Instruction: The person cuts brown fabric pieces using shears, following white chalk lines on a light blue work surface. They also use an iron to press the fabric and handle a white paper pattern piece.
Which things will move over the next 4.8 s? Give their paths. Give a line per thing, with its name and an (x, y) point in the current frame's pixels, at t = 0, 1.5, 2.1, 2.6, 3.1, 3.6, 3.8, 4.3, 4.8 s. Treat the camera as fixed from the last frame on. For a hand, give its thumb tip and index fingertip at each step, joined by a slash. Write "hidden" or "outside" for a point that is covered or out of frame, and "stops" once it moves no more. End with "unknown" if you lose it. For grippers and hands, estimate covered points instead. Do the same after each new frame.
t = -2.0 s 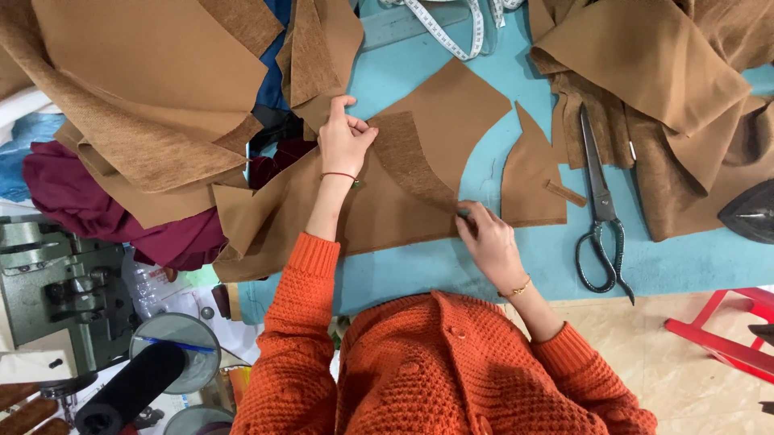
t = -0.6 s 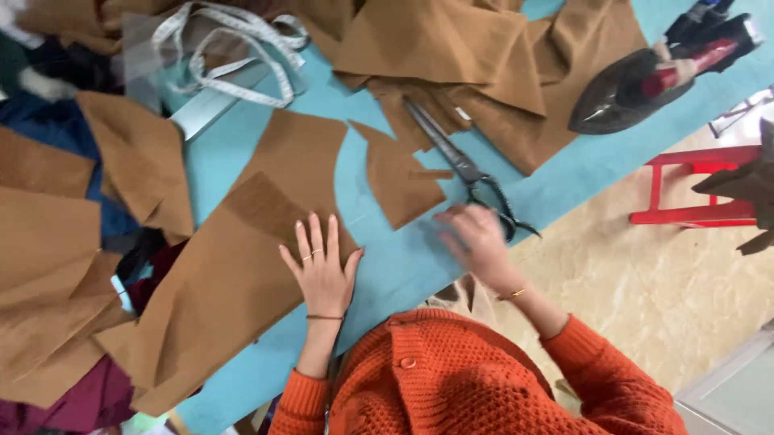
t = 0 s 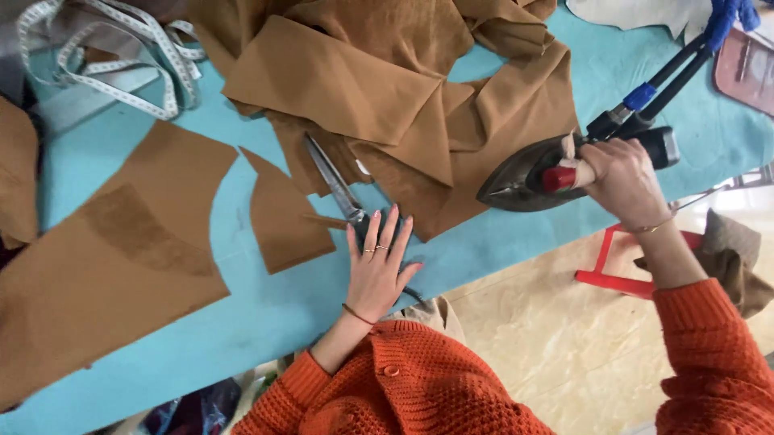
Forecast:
steam iron with red handle: (562, 173) (559, 185) (568, 182) (568, 182) (564, 193) (614, 268) (612, 265) (600, 237) (572, 181)
left hand: (424, 263)/(411, 220) (440, 264)/(429, 225) (446, 264)/(435, 223) (443, 264)/(432, 226) (465, 264)/(461, 224) (517, 234)/(527, 189) (517, 234)/(527, 189) (501, 244)/(508, 199) (474, 256)/(481, 216)
right hand: (569, 168)/(591, 175) (578, 168)/(585, 179) (589, 196)/(584, 144) (629, 198)/(643, 144) (567, 189)/(587, 195) (618, 272)/(619, 266) (626, 263)/(625, 265) (605, 241)/(606, 230) (566, 181)/(591, 176)

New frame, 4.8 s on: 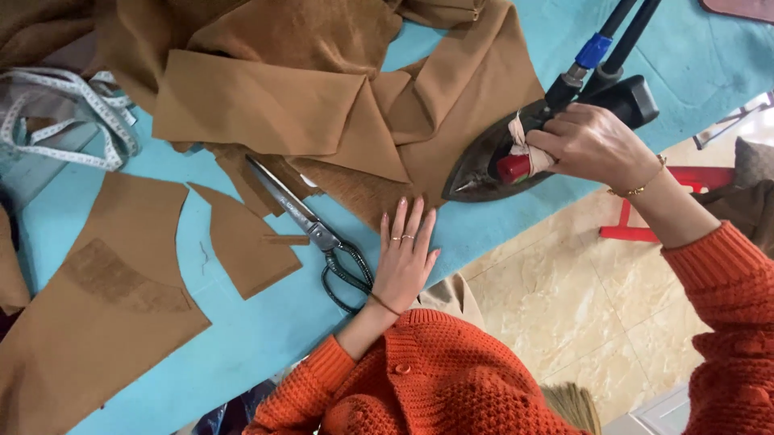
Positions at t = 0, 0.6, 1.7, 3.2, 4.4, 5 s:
steam iron with red handle: (532, 152) (513, 146) stops
large black-handled shears: (321, 234) (321, 234) (321, 234) (280, 327) (249, 323) (265, 319)
left hand: (439, 249)/(434, 209) (436, 261)/(429, 227) (339, 292)/(318, 270) (183, 329)/(182, 326) (182, 330)/(180, 324) (152, 323)/(135, 309)
right hand: (518, 156)/(545, 146) (548, 158)/(529, 113) unknown

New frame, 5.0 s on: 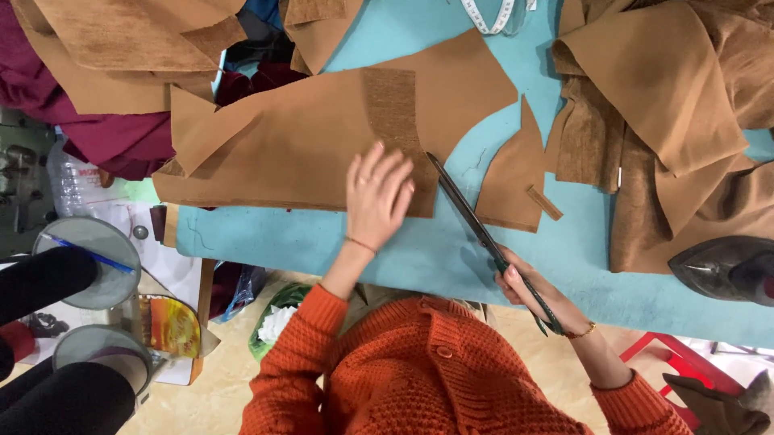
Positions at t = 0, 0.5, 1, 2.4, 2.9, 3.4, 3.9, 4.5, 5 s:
large black-handled shears: (497, 254) (496, 253) (487, 248) (432, 221) (417, 207) (409, 188) (411, 176) (413, 163) (478, 164)
left hand: (416, 183)/(413, 161) (405, 134)/(403, 95) (404, 135)/(403, 95) (401, 135)/(397, 92) (396, 134)/(390, 90) (396, 134)/(389, 93) (396, 135)/(389, 92) stops
right hand: (506, 267)/(478, 249) (501, 266)/(476, 245) (494, 261)/(469, 248) (430, 237)/(413, 256) (413, 220)/(396, 232) (402, 199)/(390, 216) (399, 182)/(400, 200) (401, 162)/(418, 186) (486, 162)/(468, 177)

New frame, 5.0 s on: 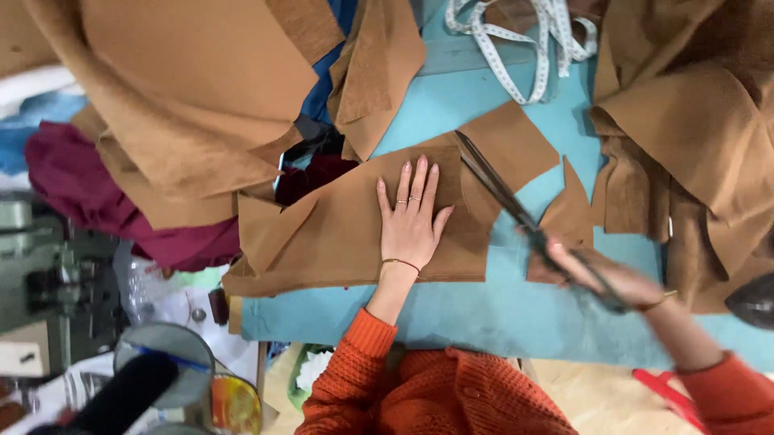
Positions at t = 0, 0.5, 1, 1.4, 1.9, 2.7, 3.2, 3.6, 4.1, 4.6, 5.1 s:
large black-handled shears: (537, 237) (556, 148) (556, 148) (559, 151) (560, 149) (597, 261) (587, 308) (575, 313) (551, 310) (533, 305) (501, 298)
left hand: (451, 207)/(436, 166) (449, 201)/(425, 167) (451, 199)/(426, 166) (452, 198)/(426, 166) (451, 198)/(426, 165) (444, 224)/(438, 205) (481, 279)/(475, 271) (473, 277)/(477, 271) (468, 280)/(472, 276) (449, 288)/(448, 282) (422, 286)/(419, 284)
right hand: (550, 241)/(524, 246) (569, 161)/(529, 151) (562, 161)/(528, 144) (561, 167)/(533, 145) (561, 163)/(537, 142) (642, 290)/(602, 260) (605, 329)/(564, 297) (584, 329)/(552, 312) (565, 325)/(533, 319) (541, 316)/(519, 319) (512, 307)/(495, 324)

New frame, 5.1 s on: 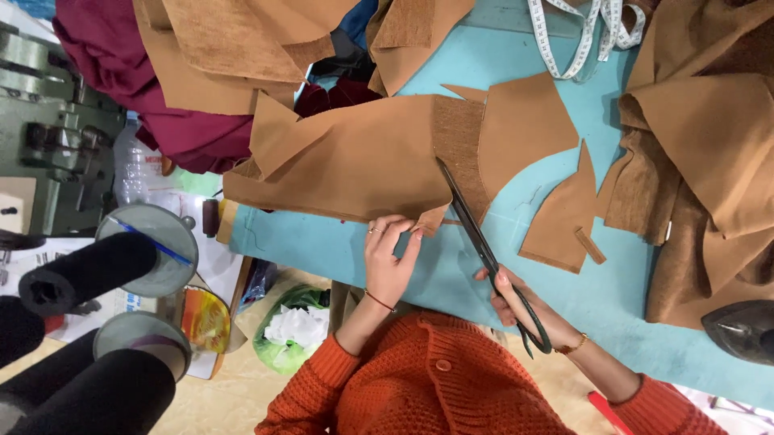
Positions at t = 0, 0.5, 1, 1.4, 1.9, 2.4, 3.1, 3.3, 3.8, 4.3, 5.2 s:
large black-handled shears: (490, 262) (463, 251) (442, 238) (432, 226) (427, 214) (443, 221) (563, 307) (565, 317) (591, 324) (572, 325) (554, 344)
small curved brown suede piece: (461, 153) (461, 153) (461, 153) (461, 153) (461, 153) (461, 153) (452, 162) (454, 170) (539, 305) (449, 266) (435, 262)
long brown fabric panel: (345, 161) (342, 155) (339, 153) (340, 154) (339, 150) (321, 153) (325, 173) stops
left hand: (417, 231)/(414, 228) (382, 210)/(382, 205) (362, 198)/(360, 193) (354, 197)/(351, 192) (342, 194)/(343, 192) (259, 155)/(250, 146) (452, 118)/(454, 99) (454, 124)/(458, 118) (549, 316)/(544, 305) (418, 250)/(406, 244) (474, 299)/(472, 283)
right hand: (499, 270)/(478, 288) (468, 255)/(444, 273) (448, 241)/(424, 260) (434, 227)/(412, 249) (429, 208)/(406, 231) (449, 222)/(424, 241) (558, 333)/(534, 320) (563, 342)/(542, 326) (588, 344)/(565, 321) (570, 345)/(551, 323) (556, 364)/(533, 340)

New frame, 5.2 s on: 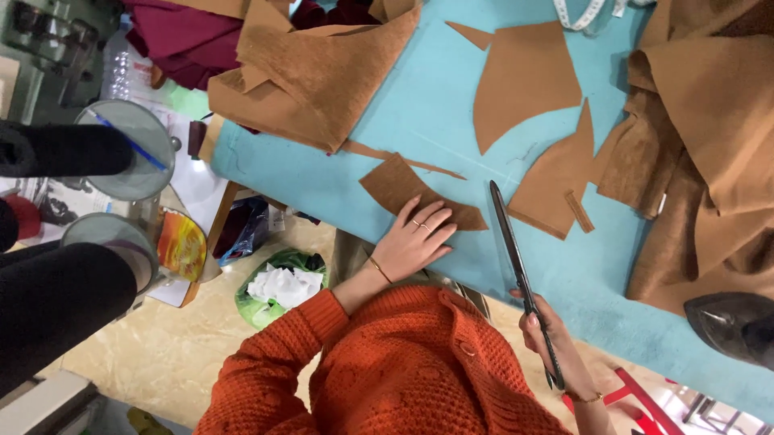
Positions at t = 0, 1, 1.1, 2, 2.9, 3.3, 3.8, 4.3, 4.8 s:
large black-handled shears: (527, 296) (548, 346) (539, 339) (512, 319) (550, 155) (491, 102) (487, 107) stops
left hand: (452, 245)/(452, 226) (450, 243)/(451, 227) (449, 243)/(449, 228) (446, 243)/(448, 228) (446, 241)/(422, 193) stops
right hand: (525, 313)/(507, 292) (559, 362)/(528, 333) (547, 352)/(519, 319) (507, 330)/(494, 326) (567, 171)/(539, 152) (509, 125)/(470, 107) (508, 128)/(468, 109) (514, 113)/(472, 106) (501, 119)/(477, 104)

